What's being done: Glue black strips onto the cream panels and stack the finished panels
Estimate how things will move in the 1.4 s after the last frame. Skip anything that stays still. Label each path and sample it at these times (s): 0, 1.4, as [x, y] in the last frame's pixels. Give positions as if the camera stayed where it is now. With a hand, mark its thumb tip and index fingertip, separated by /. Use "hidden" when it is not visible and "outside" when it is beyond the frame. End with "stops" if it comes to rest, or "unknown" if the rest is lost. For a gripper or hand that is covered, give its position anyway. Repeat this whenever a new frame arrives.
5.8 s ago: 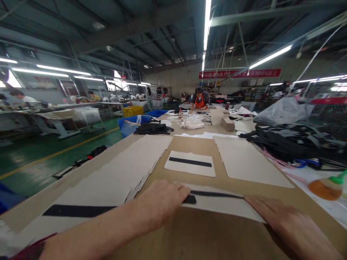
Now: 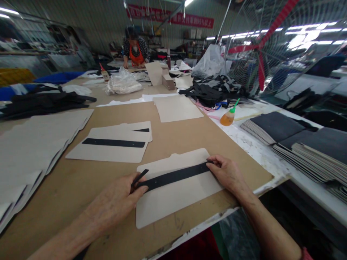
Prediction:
bunch of black strips: [136, 181] [137, 187]

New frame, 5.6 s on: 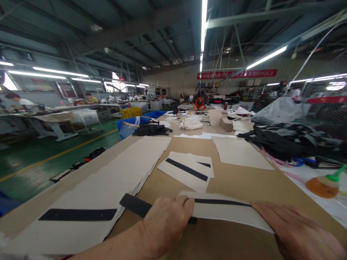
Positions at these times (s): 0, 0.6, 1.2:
cream panel: [223, 207] [210, 210] [183, 175]
black strip: [221, 201] [209, 207] [183, 172]
bunch of black strips: [145, 209] [141, 210] [141, 154]
left hand: [177, 218]/[188, 209] [167, 218]/[178, 212] [159, 162]/[163, 165]
right hand: [282, 228]/[254, 210] [258, 223]/[240, 219] [201, 182]/[196, 178]

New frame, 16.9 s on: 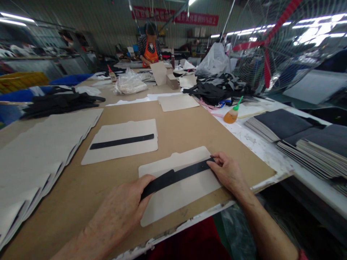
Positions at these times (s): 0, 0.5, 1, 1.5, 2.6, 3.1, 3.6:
bunch of black strips: [155, 186] [155, 184] [155, 183] [156, 182] [153, 202] [149, 186] [149, 185]
left hand: [151, 189]/[155, 183] [151, 188]/[155, 182] [151, 187]/[156, 181] [152, 185]/[155, 180] [139, 213]/[157, 192] [150, 189]/[156, 184] [150, 187]/[154, 184]
right hand: [210, 161]/[210, 158] [209, 161]/[210, 157] [209, 162]/[210, 157] [209, 162]/[210, 157] [209, 165]/[211, 166] stops

